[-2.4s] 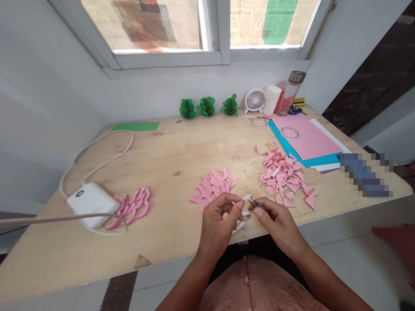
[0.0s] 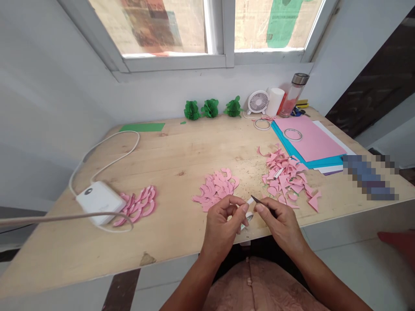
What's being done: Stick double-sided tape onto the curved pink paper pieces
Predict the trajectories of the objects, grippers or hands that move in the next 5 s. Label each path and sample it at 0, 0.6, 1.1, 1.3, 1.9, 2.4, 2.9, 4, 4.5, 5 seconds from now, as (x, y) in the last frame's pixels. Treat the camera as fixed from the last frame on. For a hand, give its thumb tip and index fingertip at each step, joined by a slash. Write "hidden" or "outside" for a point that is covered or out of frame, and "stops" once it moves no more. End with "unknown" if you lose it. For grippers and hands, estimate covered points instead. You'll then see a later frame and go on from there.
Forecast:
right hand: (256, 205)/(253, 214) (254, 209)/(249, 215) (252, 211)/(250, 221) (251, 211)/(249, 219) (252, 210)/(248, 218) (252, 210)/(250, 220) (253, 209)/(254, 214) (252, 211)/(250, 224) (253, 209)/(251, 220) (253, 208)/(252, 214)

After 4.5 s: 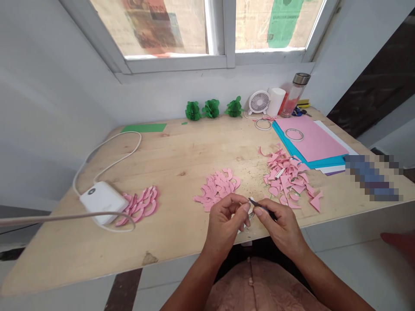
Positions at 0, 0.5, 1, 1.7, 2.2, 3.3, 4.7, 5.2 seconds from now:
blue-handled thread snips: (263, 208) (264, 207) (269, 204) (270, 201) (274, 201) (266, 205) (260, 205) (262, 213)
left hand: (252, 204)/(249, 208) (253, 205)/(252, 206) (254, 209)/(255, 208) (251, 212)/(254, 208) (253, 215)/(255, 209) (248, 206)/(247, 212) (248, 203)/(246, 210) (250, 201)/(247, 212)
right hand: (255, 209)/(252, 220) (255, 208)/(254, 214) (254, 205)/(256, 210) (252, 204)/(253, 211) (253, 205)/(257, 212) (258, 209)/(252, 206) (258, 208)/(249, 213) (260, 203)/(261, 222)

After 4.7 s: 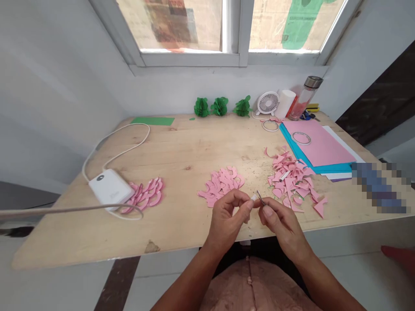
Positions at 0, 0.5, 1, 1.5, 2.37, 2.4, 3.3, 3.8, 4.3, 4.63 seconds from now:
right hand: (263, 207)/(253, 211) (264, 202)/(264, 221) (265, 202)/(264, 218) (263, 201)/(263, 220) (259, 203)/(262, 219) (259, 203)/(260, 217) (256, 209)/(249, 216) (254, 209)/(251, 216) (256, 207)/(252, 217) (263, 203)/(261, 207)

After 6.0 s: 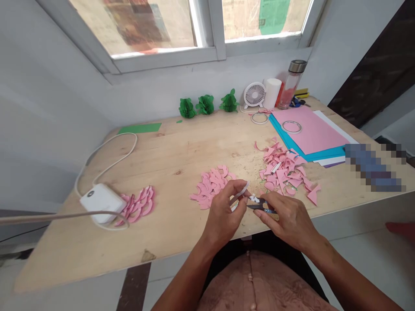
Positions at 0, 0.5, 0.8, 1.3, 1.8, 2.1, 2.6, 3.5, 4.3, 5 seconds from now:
roll of white double-sided tape: (238, 198) (238, 200) (239, 200) (234, 193) (233, 193) (233, 193) (231, 195) (236, 194) (283, 166) (279, 171)
blue-handled thread snips: (263, 206) (263, 207) (264, 208) (274, 198) (277, 184) (277, 185) (277, 188) (281, 189) stops
left hand: (245, 199)/(249, 190) (247, 201)/(249, 192) (246, 200)/(249, 193) (241, 195)/(234, 184) (241, 197)/(232, 187) (241, 198)/(233, 187) (240, 200)/(232, 188) (243, 198)/(238, 187) (279, 159)/(299, 149) (287, 165)/(307, 155)
right hand: (257, 211)/(260, 202) (258, 212)/(260, 207) (257, 213)/(260, 207) (269, 201)/(271, 193) (271, 187)/(275, 181) (271, 187)/(275, 182) (270, 189)/(269, 182) (250, 200)/(251, 205) (294, 197)/(295, 203) (291, 181)/(291, 185)

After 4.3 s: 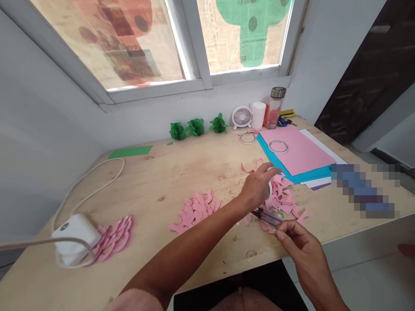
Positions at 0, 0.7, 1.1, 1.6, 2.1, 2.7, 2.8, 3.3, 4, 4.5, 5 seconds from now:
roll of white double-sided tape: (267, 192) (265, 196) (265, 196) (270, 198) (266, 199) (264, 198) (263, 198) stops
left hand: (263, 184)/(282, 174) (272, 190)/(292, 178) (280, 175)/(281, 177) (275, 167)/(275, 168) (268, 165)/(269, 167) (256, 159)/(256, 161) (254, 159)/(255, 161) (236, 163)/(242, 162) (197, 255)/(199, 252) (199, 240)/(200, 233) (199, 234)/(201, 235)
right hand: (277, 231)/(279, 237) (276, 208)/(276, 213) (277, 209)/(275, 212) (276, 208)/(275, 212) (272, 207)/(272, 211) (267, 203)/(268, 208) (266, 203)/(268, 209) (269, 203)/(269, 206) (232, 248)/(233, 253) (226, 258)/(227, 261) (227, 249)/(229, 252)

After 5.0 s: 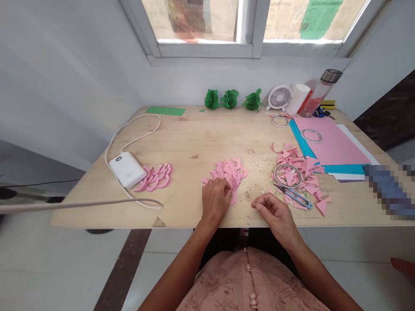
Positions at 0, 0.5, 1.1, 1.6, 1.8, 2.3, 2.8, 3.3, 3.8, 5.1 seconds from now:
curved pink paper piece: (231, 192) (254, 202) (258, 212) (258, 199) (259, 199) (260, 200) (257, 205) (257, 207) (255, 210) (256, 206)
left hand: (228, 190)/(230, 192) (251, 202)/(251, 200) (255, 209)/(257, 206) (262, 200)/(258, 204) (262, 200)/(259, 203) (264, 200)/(262, 200) (261, 200)/(262, 203) (260, 201)/(262, 203) (259, 202)/(260, 207) (259, 205)/(256, 207)
right hand: (257, 204)/(257, 208) (267, 199)/(269, 203) (263, 196)/(266, 199) (261, 196)/(264, 198) (262, 196)/(264, 198) (263, 195)/(266, 198) (261, 195)/(264, 198) (261, 197)/(263, 200) (260, 199)/(262, 200) (296, 194)/(294, 193)

